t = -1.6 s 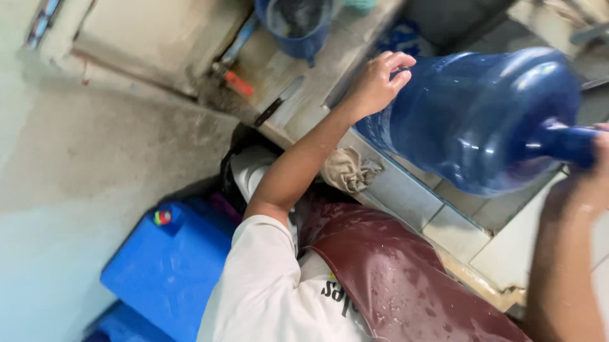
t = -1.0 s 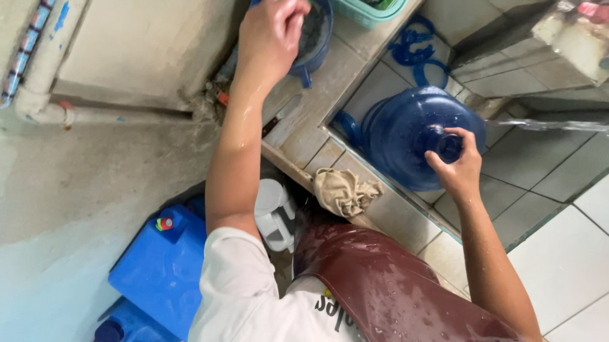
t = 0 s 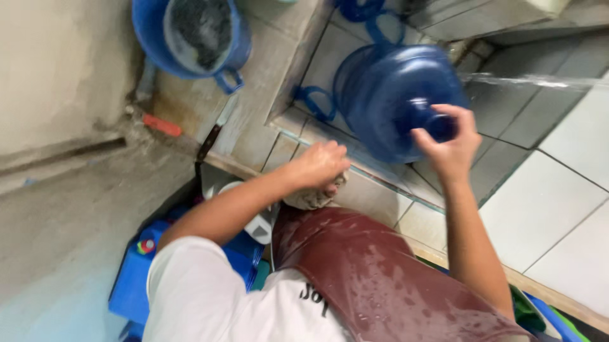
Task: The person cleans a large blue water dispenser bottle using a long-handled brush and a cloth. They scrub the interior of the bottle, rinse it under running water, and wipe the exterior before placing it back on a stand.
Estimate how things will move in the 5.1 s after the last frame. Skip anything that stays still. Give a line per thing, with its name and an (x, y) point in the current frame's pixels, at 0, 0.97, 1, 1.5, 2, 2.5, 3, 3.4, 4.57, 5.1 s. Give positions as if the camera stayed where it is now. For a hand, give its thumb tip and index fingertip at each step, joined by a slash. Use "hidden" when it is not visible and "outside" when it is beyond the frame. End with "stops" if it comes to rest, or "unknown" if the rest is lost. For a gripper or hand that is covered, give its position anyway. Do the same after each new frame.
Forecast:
large blue water bottle: (402, 103) (398, 89) (398, 89) (396, 79) (387, 79) (387, 79) (387, 79) (387, 79) (383, 73) (389, 80)
beige cloth: (316, 192) (400, 133) (401, 136) (411, 105) (398, 101) (399, 110) (405, 103) (391, 101) hidden (389, 69)
left hand: (338, 183)/(340, 164) (413, 86)/(411, 72) (413, 90)/(411, 77) (394, 99)/(402, 85) (403, 135)/(393, 112) (394, 128)/(395, 118) (397, 128)/(400, 97) (389, 132)/(378, 99) (358, 104)/(366, 98) (356, 102)/(380, 76)
right hand: (418, 127)/(440, 104) (403, 136)/(411, 118) (406, 134)/(412, 118) (414, 99)/(417, 80) (408, 82)/(411, 63) (400, 97)/(413, 91) (424, 125)/(410, 100) (398, 105)/(394, 91) (366, 92)/(378, 67) (390, 105)/(402, 68)

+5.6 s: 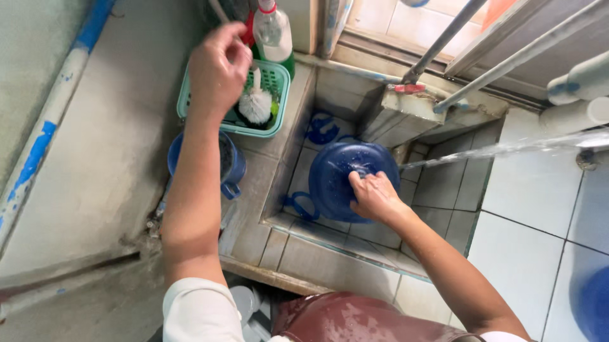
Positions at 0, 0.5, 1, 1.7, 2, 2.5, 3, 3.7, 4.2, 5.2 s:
large blue water bottle: (354, 179) (355, 175) (334, 180) (334, 180) (334, 180) (334, 180) (334, 180) (324, 176) (338, 186) (325, 184)
long-handled brush with white bristles: (249, 62) (235, 25) (79, 56) (145, 319) (172, 211) (179, 283) (175, 316) (224, 140) (248, 132) (192, 271)
left hand: (245, 44)/(243, 26) outside (112, 17)/(135, 31) (218, 288)/(230, 259) (276, 230)/(276, 228) (273, 285)/(281, 270) outside/(114, 315) (236, 137)/(247, 164) (270, 132)/(275, 153) (221, 270)/(234, 245)
right hand: (356, 203)/(358, 183) (355, 198)/(353, 185) (379, 193)/(376, 182) (363, 222)/(362, 214) (361, 228)/(360, 221) (375, 231)/(374, 225) (320, 296)/(310, 246) (300, 168)/(312, 178) (317, 177)/(315, 169) (247, 233)/(270, 225)

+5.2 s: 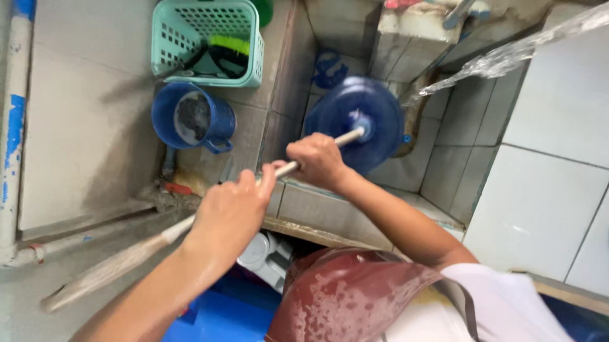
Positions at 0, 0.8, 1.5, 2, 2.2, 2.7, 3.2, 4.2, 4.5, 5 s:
large blue water bottle: (354, 123) (346, 140) (343, 154) (328, 141) (308, 159) (296, 179) (295, 174) (269, 182) (288, 171) (299, 173)
long-handled brush with white bristles: (228, 201) (238, 177) (220, 186) (228, 259) (219, 306) (275, 286) (289, 292) (267, 286) (275, 286) (284, 271)
left hand: (251, 192)/(260, 169) (277, 165)/(278, 164) (294, 194)/(290, 189) (224, 284)/(224, 249) outside (284, 328)/(269, 312) outside/(283, 335) (274, 317)/(259, 295) outside/(258, 336) (278, 321)/(270, 311)
right hand: (276, 169)/(298, 161) (276, 173)/(277, 148) (294, 165)/(296, 122) (294, 171)/(297, 144) (263, 244)/(253, 241) (272, 288)/(264, 288) (285, 243)/(280, 238) (257, 260)/(256, 243) (274, 234)/(267, 228) (288, 235)/(282, 229)

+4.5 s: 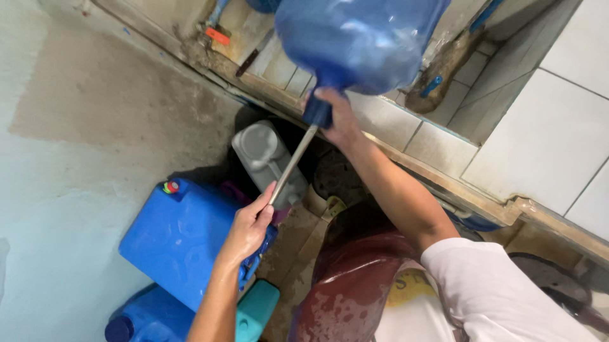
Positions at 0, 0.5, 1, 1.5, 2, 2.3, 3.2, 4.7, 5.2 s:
large blue water bottle: (354, 40) (364, 50) (383, 39) (392, 23) (369, 25) (365, 23) (322, 25) (353, 52) (346, 48)
beige cloth: hidden hidden (429, 52) (434, 48) (402, 55) (411, 50) (350, 63) (363, 86) (358, 79)
long-handled brush with white bristles: (303, 147) (312, 145) (336, 171) (311, 138) (305, 145) (320, 168) (280, 155) (286, 158) (276, 152)
left hand: (271, 208)/(272, 187) (292, 187)/(285, 179) (319, 234)/(305, 248) (278, 190)/(264, 201) (287, 190)/(275, 192) (314, 231)/(300, 231) (271, 204)/(257, 207) (265, 207)/(253, 207) (231, 203)/(230, 193)
right hand: (320, 92)/(313, 89) (332, 103)/(326, 100) (363, 101)/(349, 92) (357, 87)/(343, 75) (336, 98)/(323, 85) (357, 102)/(336, 94) (305, 108)/(288, 99) (323, 109)/(305, 105) (309, 102)/(300, 106)

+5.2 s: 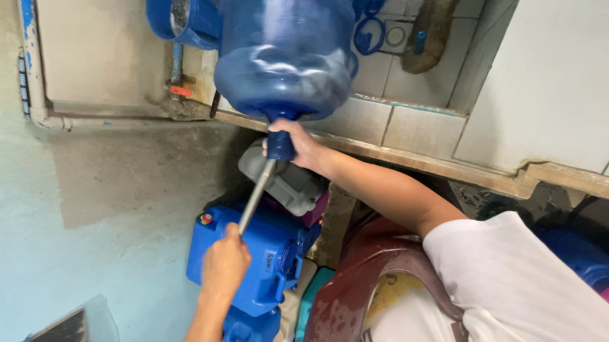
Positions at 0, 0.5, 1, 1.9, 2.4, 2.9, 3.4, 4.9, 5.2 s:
large blue water bottle: (284, 59) (287, 58) (303, 54) (296, 74) (301, 84) (337, 82) (297, 84) (270, 92) (265, 93)
beige cloth: (309, 81) (324, 48) hidden hidden (346, 89) (363, 102) (334, 99) (318, 106) (318, 97)
long-handled brush with white bristles: (265, 179) (278, 188) (267, 164) (263, 190) (274, 205) (281, 187) (274, 189) (246, 203) (246, 212)
left hand: (240, 239)/(236, 231) (280, 243)/(269, 239) (258, 238)/(253, 221) (254, 236)/(249, 210) (259, 247)/(255, 264) (268, 239)/(271, 245) (270, 219)/(266, 203) (234, 257)/(231, 252) (239, 261)/(238, 256)
right hand: (272, 124)/(268, 129) (283, 116)/(272, 122) (290, 95)/(274, 104) (281, 145)/(267, 145) (302, 155)/(284, 153) (310, 131)/(299, 134) (280, 149)/(279, 151) (258, 153)/(256, 155) (250, 162)/(251, 162)

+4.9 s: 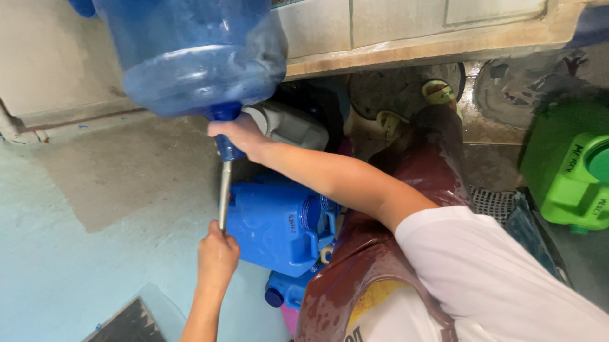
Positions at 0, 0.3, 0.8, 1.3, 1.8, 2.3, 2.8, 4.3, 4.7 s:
large blue water bottle: (198, 55) (200, 58) (193, 59) (192, 70) (193, 72) (206, 72) (201, 76) (210, 84) (212, 76)
beige cloth: (262, 52) (253, 43) (237, 24) (238, 53) (243, 62) (255, 54) (255, 80) (261, 67) (266, 62)
long-handled brush with white bristles: (226, 181) (227, 189) (254, 198) (240, 194) (230, 193) (235, 191) (257, 206) (269, 212) (249, 195)
left hand: (225, 234)/(221, 230) (231, 237)/(229, 233) (281, 256)/(269, 257) (244, 244)/(244, 244) (229, 230)/(232, 220) (229, 229)/(234, 241) (248, 233)/(261, 253) (262, 242)/(275, 263) (255, 218)/(252, 228)
right hand: (209, 129)/(213, 130) (210, 139)/(217, 137) (235, 132)/(229, 137) (213, 140)/(218, 146) (208, 143)/(217, 138) (216, 145)/(222, 145) (235, 148)/(217, 145) (252, 147)/(237, 153) (232, 147)/(235, 149)

